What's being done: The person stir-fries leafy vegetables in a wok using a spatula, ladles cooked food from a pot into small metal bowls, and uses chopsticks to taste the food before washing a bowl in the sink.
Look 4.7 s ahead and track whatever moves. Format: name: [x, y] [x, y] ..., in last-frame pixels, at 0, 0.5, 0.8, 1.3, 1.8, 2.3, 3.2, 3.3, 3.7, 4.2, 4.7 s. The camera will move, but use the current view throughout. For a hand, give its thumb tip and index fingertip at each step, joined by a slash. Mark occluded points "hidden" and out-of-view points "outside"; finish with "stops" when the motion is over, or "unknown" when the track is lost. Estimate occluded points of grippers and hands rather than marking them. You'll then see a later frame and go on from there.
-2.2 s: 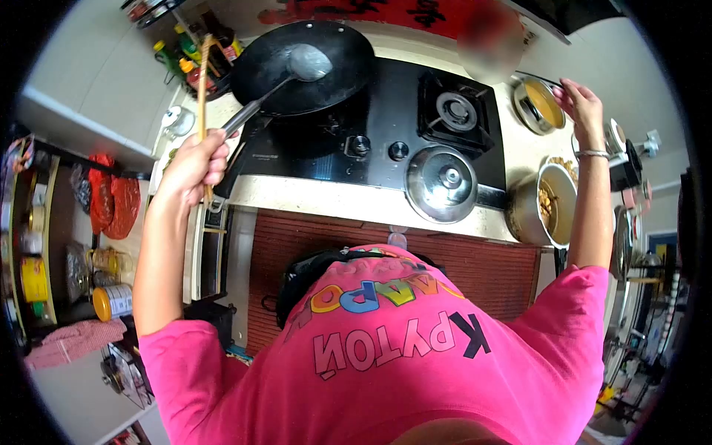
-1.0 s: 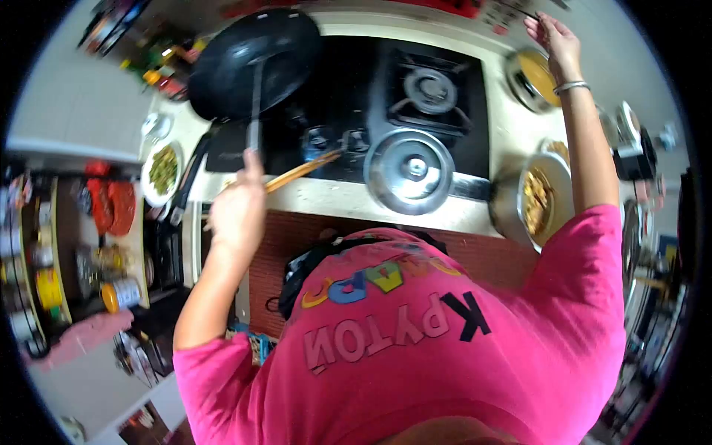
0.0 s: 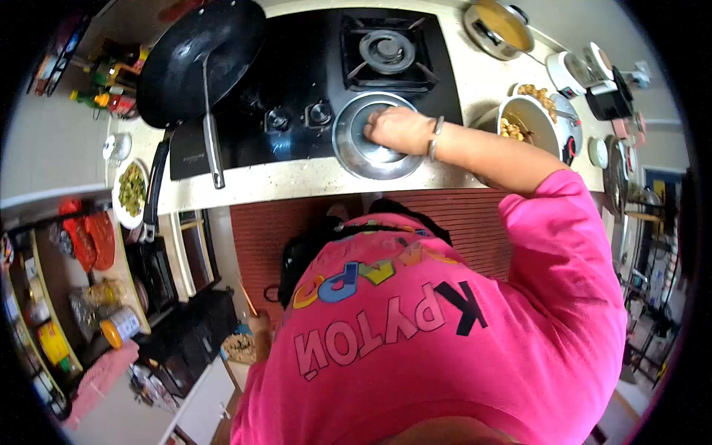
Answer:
pair of wooden chopsticks: [250, 303] [242, 288] [260, 281] [273, 293] [299, 322] [433, 245] [588, 166] [590, 162] [592, 153] stops
steel pot lid with knob: [378, 136] [380, 136] [382, 135] [481, 13] [505, 21] stops
steel cleaver: hidden hidden hidden hidden hidden hidden [636, 207] [636, 207] [632, 186] [636, 197] [629, 184]
left hand: [262, 309]/[261, 313] [255, 300]/[256, 305] [271, 291]/[266, 296] [286, 306]/[281, 311] [310, 323]/[305, 329] [439, 260]/[430, 233] [585, 179]/[583, 171] [590, 173]/[585, 165] [590, 184]/[596, 177] [589, 190]/[593, 183] [624, 174]/[626, 171]
right hand: [383, 136]/[379, 132] [385, 147]/[388, 144] [386, 143]/[385, 141] [514, 8]/[514, 1] [515, 11]/[517, 8] [622, 158]/[624, 155] [620, 246]/[623, 240] [622, 238]/[625, 232] [624, 212]/[627, 200] [629, 208]/[627, 204] [625, 196]/[625, 189]

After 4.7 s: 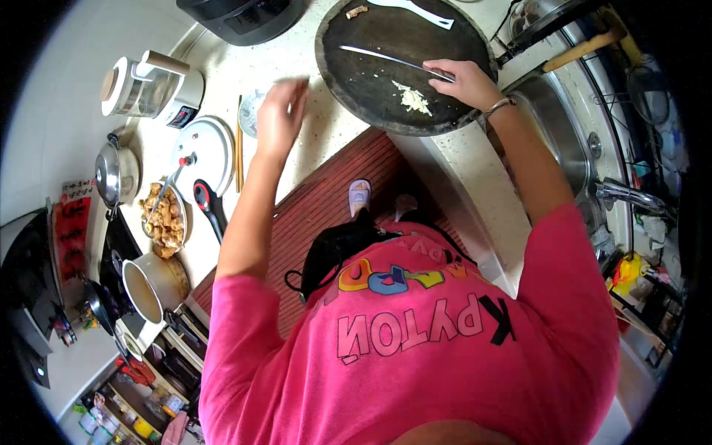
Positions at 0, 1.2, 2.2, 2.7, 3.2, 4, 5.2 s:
steel cleaver: [392, 60] [415, 116] [469, 142] [442, 78] hidden hidden hidden
chopped garlic: [413, 99] [388, 94] [401, 54] [201, 155] [116, 299] [104, 341] [106, 323]
left hand: [305, 93]/[305, 82] [428, 100]/[398, 58] [436, 57]/[430, 56] [149, 172]/[174, 184] [147, 389]/[152, 387] [96, 356]/[99, 345] [96, 356]/[92, 352]
right hand: [435, 81]/[429, 64] [421, 154]/[414, 164] [482, 182]/[477, 193] [458, 107]/[461, 85] [139, 317]/[126, 314] [132, 376]/[134, 374] [114, 344]/[107, 340]

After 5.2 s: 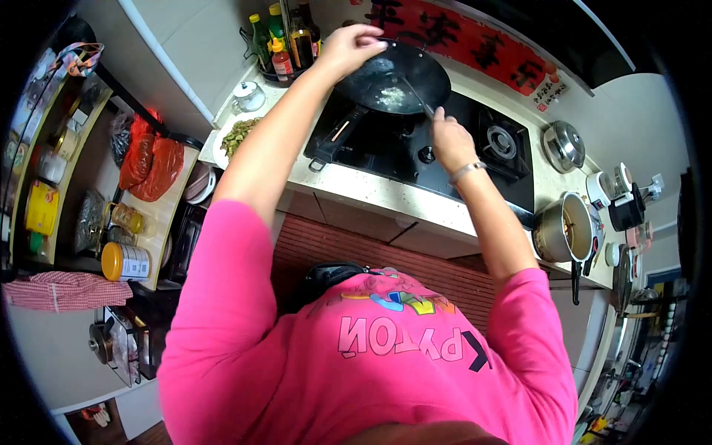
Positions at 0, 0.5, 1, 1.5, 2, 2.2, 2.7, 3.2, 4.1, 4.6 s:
long metal spatula: [415, 96] [445, 107] [436, 77] [409, 91] [388, 97] [405, 95] [403, 88] [407, 76] [474, 132] hidden
left hand: [384, 48]/[380, 35] [208, 264]/[207, 263] [274, 361]/[275, 364] [271, 342]/[272, 344] [272, 349]/[273, 350] [269, 343]/[270, 345] [269, 336]/[269, 336] [269, 332]/[269, 332] [294, 288]/[296, 290] [467, 298]/[466, 298]
right hand: [442, 128]/[443, 109] [497, 130]/[482, 108] [471, 73]/[471, 63] [428, 85]/[442, 82] [410, 100]/[423, 103] [434, 93]/[449, 92] [430, 95]/[443, 96] [446, 72]/[458, 72] [483, 180]/[486, 180] [521, 400]/[522, 401]

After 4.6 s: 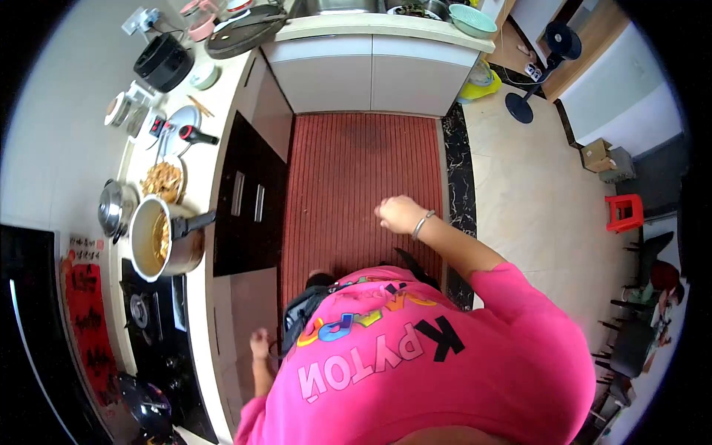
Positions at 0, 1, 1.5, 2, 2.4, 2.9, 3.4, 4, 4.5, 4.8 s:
white plastic colander: [414, 12] outside outside outside outside outside outside [362, 84] [345, 405] outside
green and purple leafy vegetables: [414, 9] outside outside outside outside outside outside [349, 93] [350, 417] outside
left hand: [268, 328]/[267, 329] outside [398, 9]/[400, 1] [396, 12]/[395, 7] outside outside outside/[312, 2] [379, 134]/[351, 158] [378, 377]/[363, 393] outside
right hand: [383, 223]/[386, 217] [431, 8]/[438, 9] [436, 28]/[442, 30] [437, 21]/[445, 24] outside outside outside [366, 131]/[324, 145] [329, 390]/[316, 411] outside

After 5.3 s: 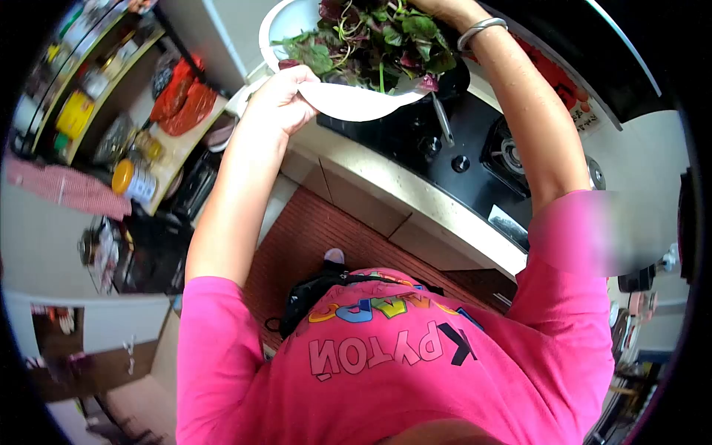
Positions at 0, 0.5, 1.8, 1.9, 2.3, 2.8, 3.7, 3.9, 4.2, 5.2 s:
white plastic colander: [350, 53] [315, 10] [308, 7] [307, 7] [307, 10] [294, 4] [608, 280] [621, 314] [609, 396] outside
green and purple leafy vegetables: [373, 42] [432, 39] [419, 69] stops
left hand: [313, 76]/[313, 71] [288, 41]/[294, 38] [295, 38]/[292, 28] [294, 38]/[292, 28] [293, 38]/[292, 27] [282, 35]/[289, 33] [545, 228]/[545, 228] [587, 96]/[580, 90] [488, 59]/[505, 40] [502, 349]/[481, 346]
right hand: outside [431, 25]/[461, 18] [421, 61]/[423, 42] [417, 51]/[418, 35] [346, 47]/[328, 32] [431, 33]/[427, 20] [593, 298]/[590, 277] [596, 329]/[591, 314] [583, 418]/[583, 407] [564, 425]/[561, 424]

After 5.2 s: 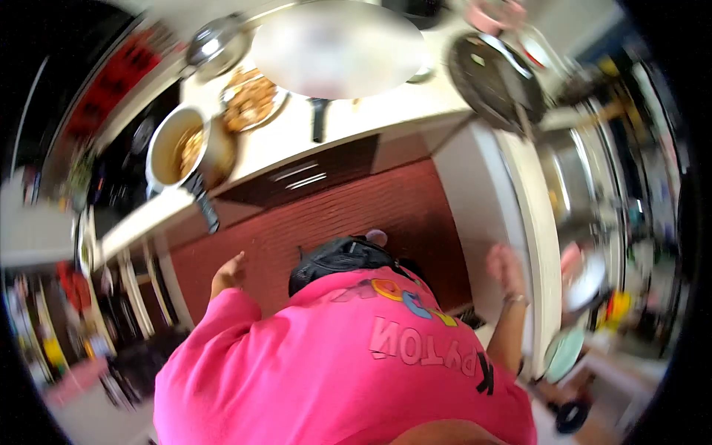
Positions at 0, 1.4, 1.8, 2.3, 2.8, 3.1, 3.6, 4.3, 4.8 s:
long metal spatula: [87, 205] [87, 205] [81, 189] [61, 206] [78, 202] [56, 199] [42, 203] [60, 164] [63, 182]
left hand: [244, 257]/[241, 266] [133, 329]/[133, 329] [88, 286]/[81, 280] [72, 260]/[67, 252] [70, 259]/[71, 247] stops
right hand: [505, 251]/[498, 253] [74, 249]/[67, 230] [83, 196]/[80, 187] [59, 212]/[62, 212] [76, 214]/[79, 205] [55, 207]/[53, 199] [33, 203]/[34, 198] [58, 169]/[64, 160] [58, 184]/[63, 180]

